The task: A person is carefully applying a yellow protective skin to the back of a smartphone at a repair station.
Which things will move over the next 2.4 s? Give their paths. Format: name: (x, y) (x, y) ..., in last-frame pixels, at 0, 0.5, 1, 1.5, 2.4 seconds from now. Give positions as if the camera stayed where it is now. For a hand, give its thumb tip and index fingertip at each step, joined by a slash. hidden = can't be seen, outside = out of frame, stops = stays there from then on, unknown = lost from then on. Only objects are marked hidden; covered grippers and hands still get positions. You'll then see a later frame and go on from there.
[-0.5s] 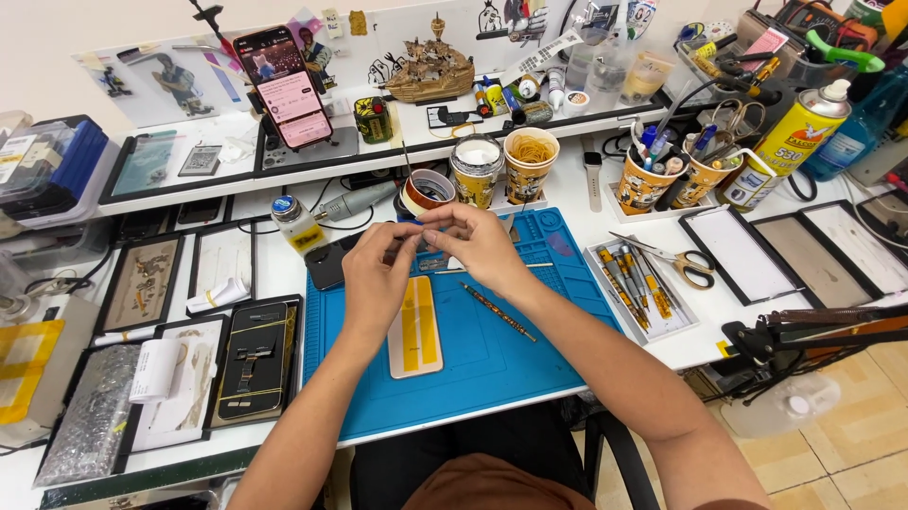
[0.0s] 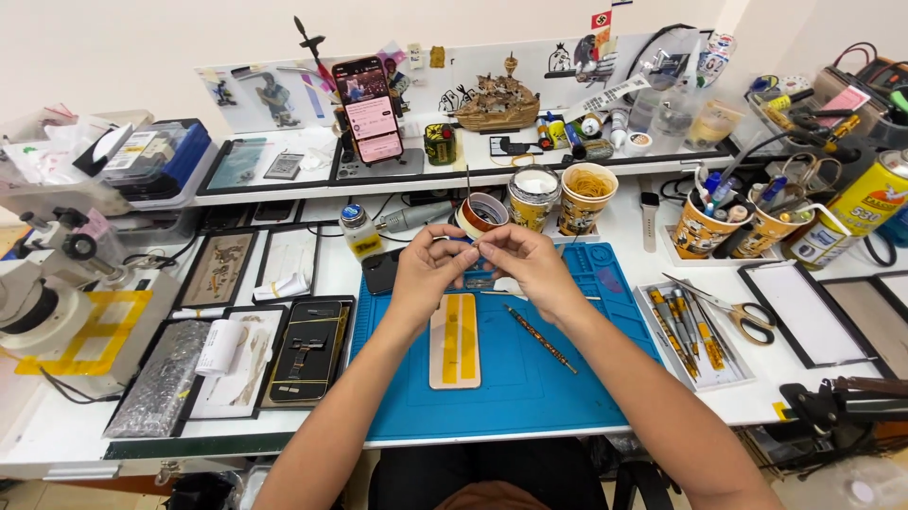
left hand: (475, 252)/(464, 235) (476, 255)/(467, 242) (483, 253)/(475, 245) (467, 242)/(473, 233) (636, 441)/(688, 420)
right hand: (481, 247)/(477, 238) (478, 250)/(471, 245) (483, 245)/(478, 250) (487, 247)/(471, 240) (457, 312)/(442, 305)

